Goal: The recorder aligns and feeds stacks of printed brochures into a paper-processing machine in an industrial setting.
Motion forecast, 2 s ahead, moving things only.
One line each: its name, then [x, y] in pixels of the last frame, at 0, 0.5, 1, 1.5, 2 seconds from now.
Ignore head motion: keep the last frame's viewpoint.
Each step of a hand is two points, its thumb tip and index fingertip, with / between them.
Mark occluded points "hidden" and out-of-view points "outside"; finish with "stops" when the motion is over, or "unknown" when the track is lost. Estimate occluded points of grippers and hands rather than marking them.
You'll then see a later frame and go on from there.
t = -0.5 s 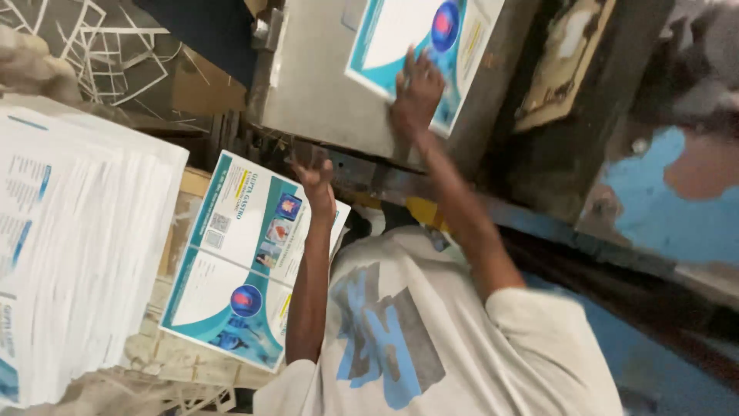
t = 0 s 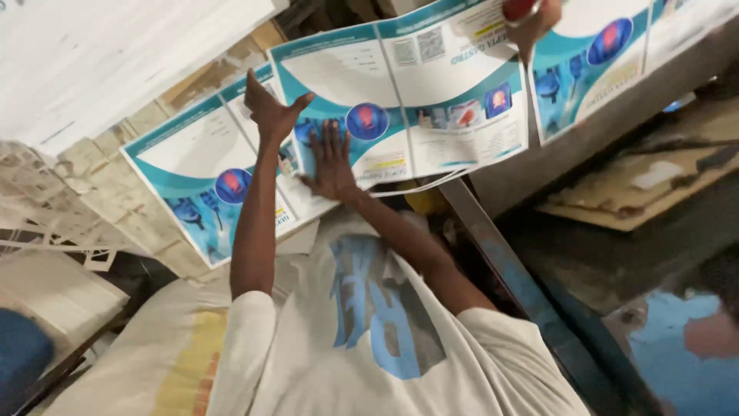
teal and white printed brochure: [396, 106] [321, 150] [318, 157] [353, 155] [353, 155]
teal and white printed brochure: [635, 46] [635, 46] [635, 46] [635, 46] [449, 98]
left hand: [306, 107]/[251, 84] [291, 147]/[245, 116] [273, 166]/[238, 136] [449, 148]/[446, 132] [330, 143]/[311, 132]
right hand: [299, 185]/[314, 141] [332, 207]/[331, 189] [437, 156]/[439, 155] [679, 209]/[688, 198] [441, 164]/[449, 139]

